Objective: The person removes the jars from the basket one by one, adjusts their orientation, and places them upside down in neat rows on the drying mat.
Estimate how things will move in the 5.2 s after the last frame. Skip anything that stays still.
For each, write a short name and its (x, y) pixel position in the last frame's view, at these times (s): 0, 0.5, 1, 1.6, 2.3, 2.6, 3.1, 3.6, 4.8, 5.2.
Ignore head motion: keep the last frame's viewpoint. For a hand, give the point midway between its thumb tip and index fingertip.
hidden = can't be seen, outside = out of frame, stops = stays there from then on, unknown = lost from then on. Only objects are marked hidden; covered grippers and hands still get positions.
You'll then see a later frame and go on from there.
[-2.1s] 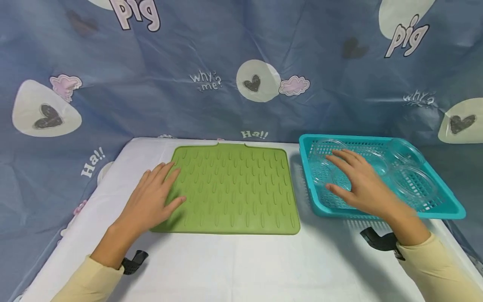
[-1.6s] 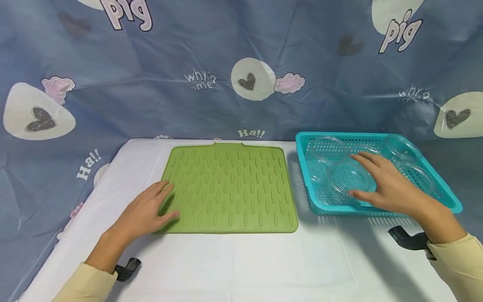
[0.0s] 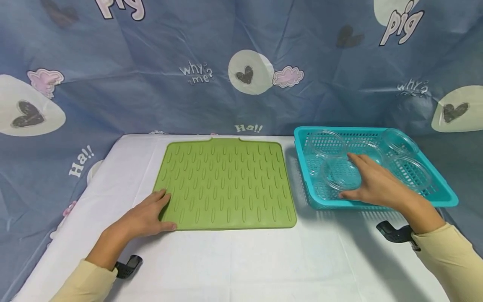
clear plastic jar: (338, 175) (336, 176) (337, 176) (338, 172) (338, 170) (341, 169) (343, 165) (344, 151) (300, 141) (282, 141)
right hand: (336, 174) (333, 175) (332, 174) (337, 166) (340, 164) (345, 161) (347, 158) (346, 143) (298, 134) (279, 135)

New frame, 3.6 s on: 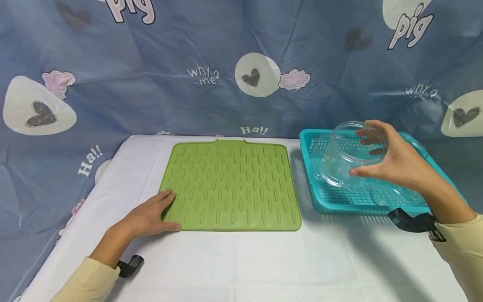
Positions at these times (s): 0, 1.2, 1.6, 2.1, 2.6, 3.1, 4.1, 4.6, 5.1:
clear plastic jar: (351, 154) (306, 143) (288, 143) (264, 156) (247, 162) (235, 167) (234, 167) (232, 170) (222, 179)
right hand: (353, 146) (304, 136) (285, 137) (258, 148) (239, 154) (225, 160) (225, 160) (224, 168) (213, 180)

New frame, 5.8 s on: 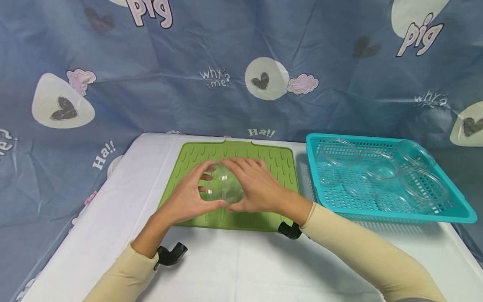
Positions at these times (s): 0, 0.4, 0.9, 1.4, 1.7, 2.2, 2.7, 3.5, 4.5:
clear plastic jar: (226, 184) (227, 190) (228, 191) (219, 187) (218, 190) (217, 190) (236, 176) (245, 164) (235, 155)
left hand: (217, 181) (207, 187) (201, 185) (194, 181) (193, 185) (191, 187) (177, 194) (171, 209) (174, 209)
right hand: (219, 185) (228, 190) (233, 189) (232, 186) (231, 189) (231, 187) (248, 175) (254, 162) (237, 149)

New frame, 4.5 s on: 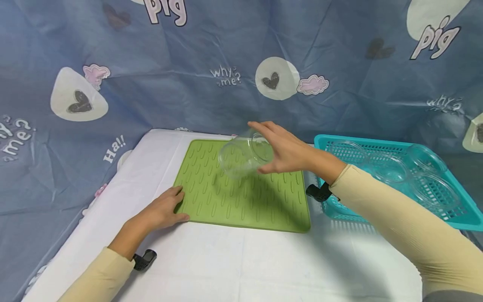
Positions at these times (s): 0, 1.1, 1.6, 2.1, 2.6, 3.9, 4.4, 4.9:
clear plastic jar: (244, 154) (226, 148) (224, 141) (217, 139) (214, 140) (207, 142) stops
right hand: (247, 147) (225, 137) (221, 129) (216, 127) (212, 129) (204, 130) stops

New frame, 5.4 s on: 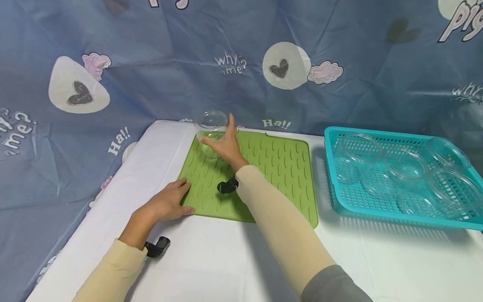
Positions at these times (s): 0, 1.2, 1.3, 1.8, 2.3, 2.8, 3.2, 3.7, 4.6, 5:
right hand: (210, 125) (256, 127) (262, 131) (317, 139) (344, 145) (342, 150) (350, 147) (353, 146) (351, 148) (349, 148)

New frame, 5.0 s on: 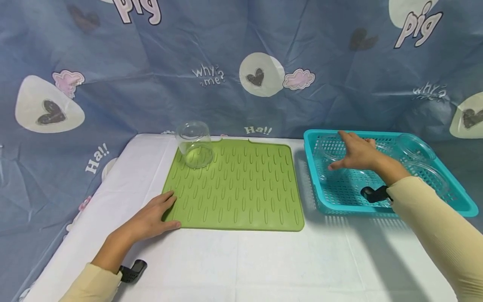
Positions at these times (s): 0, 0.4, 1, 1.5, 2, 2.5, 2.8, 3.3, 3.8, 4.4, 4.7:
clear plastic jar: (331, 157) (331, 156) (337, 147) (345, 146) (347, 146) (347, 145) (349, 144) (346, 139) (325, 146) (300, 153) (280, 162)
right hand: (327, 148) (327, 147) (334, 140) (346, 137) (349, 137) (350, 137) (351, 136) (346, 134) (323, 144) (297, 154) (279, 162)

